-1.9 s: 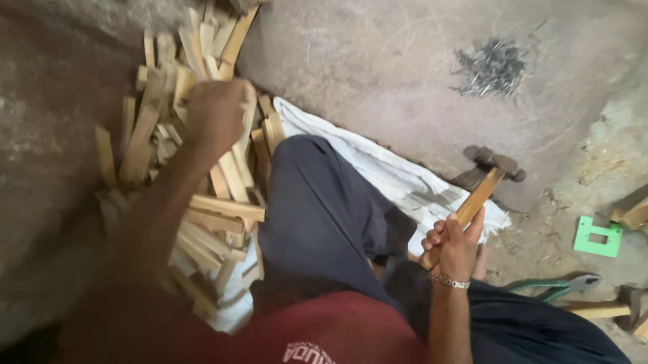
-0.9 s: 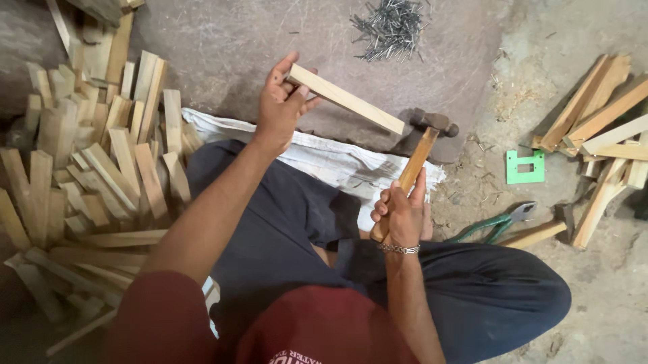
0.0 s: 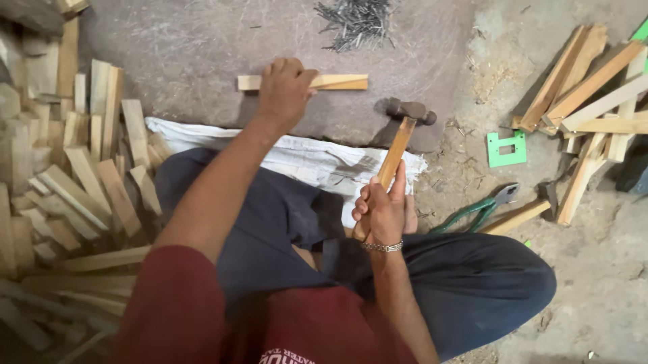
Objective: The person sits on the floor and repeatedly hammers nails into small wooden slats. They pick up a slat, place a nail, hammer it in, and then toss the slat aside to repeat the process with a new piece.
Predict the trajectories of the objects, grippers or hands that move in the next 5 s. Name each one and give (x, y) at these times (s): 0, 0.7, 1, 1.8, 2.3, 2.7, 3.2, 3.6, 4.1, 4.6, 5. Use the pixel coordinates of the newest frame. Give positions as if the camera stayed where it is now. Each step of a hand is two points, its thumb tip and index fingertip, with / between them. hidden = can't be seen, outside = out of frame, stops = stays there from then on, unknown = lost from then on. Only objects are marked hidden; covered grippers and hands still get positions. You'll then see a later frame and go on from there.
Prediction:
ball-peen hammer with wooden handle: (393, 159) (395, 157) (391, 154) (385, 156) (386, 153) (390, 124) (416, 114) (387, 137) (397, 155) (395, 163) (397, 162)
pale wooden slat: (303, 82) (303, 83) (303, 83) (289, 86) (292, 85) (290, 86) (293, 86) (288, 76) (343, 59) (311, 85) (310, 87)
small steel nail: hidden hidden (326, 41) (351, 80) (355, 83) (344, 84) hidden hidden hidden hidden hidden
left hand: (317, 97)/(318, 78) (338, 45)/(337, 41) (331, 42)/(331, 36) (349, 80)/(354, 72) (351, 84)/(359, 76) (352, 88)/(346, 41) (344, 88)/(339, 35) (341, 82)/(345, 41) (359, 46)/(348, 12) (311, 99)/(303, 85) (337, 49)/(330, 50)
right hand: (375, 184)/(401, 162) (376, 180)/(403, 160) (369, 176)/(400, 154) (369, 184)/(395, 157) (366, 184)/(394, 155) (367, 171)/(395, 142) (380, 170)/(415, 144) (370, 181)/(394, 152) (375, 187)/(407, 158) (374, 186)/(406, 159) (373, 190)/(405, 164)

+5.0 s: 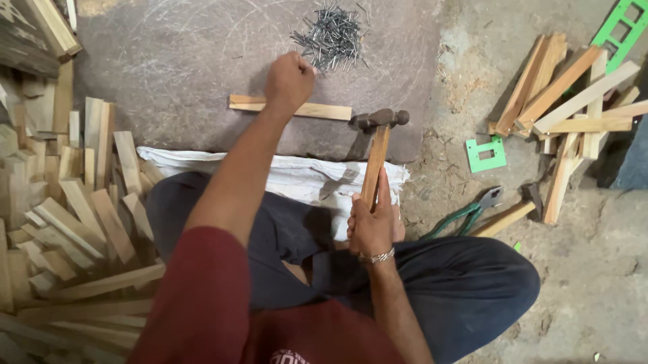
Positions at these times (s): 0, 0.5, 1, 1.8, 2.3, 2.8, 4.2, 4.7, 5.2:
ball-peen hammer with wooden handle: (374, 170) (359, 162) (371, 173) (370, 160) (365, 138) (365, 149) (372, 173) (374, 180) (367, 176)
pale wooden slat: (291, 107) (291, 107) (287, 107) (283, 105) (279, 106) (283, 110) hidden hidden (565, 97)
orange-brown wooden slat: hidden hidden hidden hidden hidden hidden hidden (96, 120) (281, 111)
small steel nail: hidden (308, 61) (341, 100) (339, 103) hidden hidden hidden hidden hidden
left hand: (309, 71)/(303, 73) (308, 62)/(306, 62) (343, 100)/(344, 93) (344, 105)/(344, 89) (341, 106)/(328, 65) (328, 106)/(323, 68) (172, 135)/(150, 133) (91, 119)/(81, 105) (308, 115)/(315, 100)
right hand: (353, 199)/(383, 171) (346, 200)/(367, 170) (352, 202)/(381, 174) (352, 194)/(378, 163) (352, 179)/(372, 145) (353, 188)/(372, 156) (359, 196)/(381, 171) (361, 200)/(383, 175) (354, 197)/(378, 172)

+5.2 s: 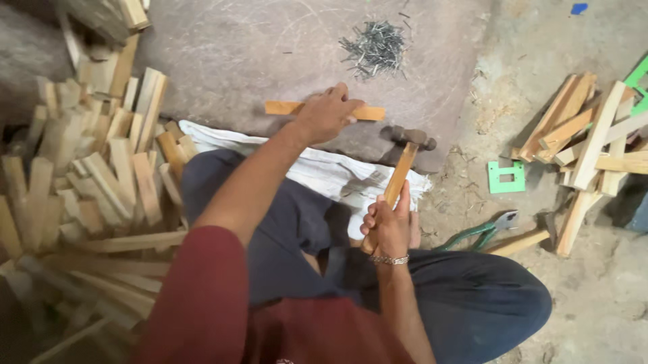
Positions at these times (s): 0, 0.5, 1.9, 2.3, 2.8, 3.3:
ball-peen hammer with wooden handle: (396, 182) (398, 178) (388, 183) (387, 179) (389, 179) (398, 166)
small steel nail: hidden hidden (367, 95) (373, 102) (377, 106) (373, 109)
left hand: (349, 118)/(358, 105) (362, 69)/(365, 65) (369, 95)/(375, 95) (371, 101)/(375, 98) (374, 106)/(379, 100) (377, 111)/(381, 87)
right hand: (381, 199)/(406, 180) (380, 199)/(406, 182) (369, 205)/(398, 183) (369, 201)/(394, 181) (370, 202)/(396, 181) (375, 197)/(405, 171)

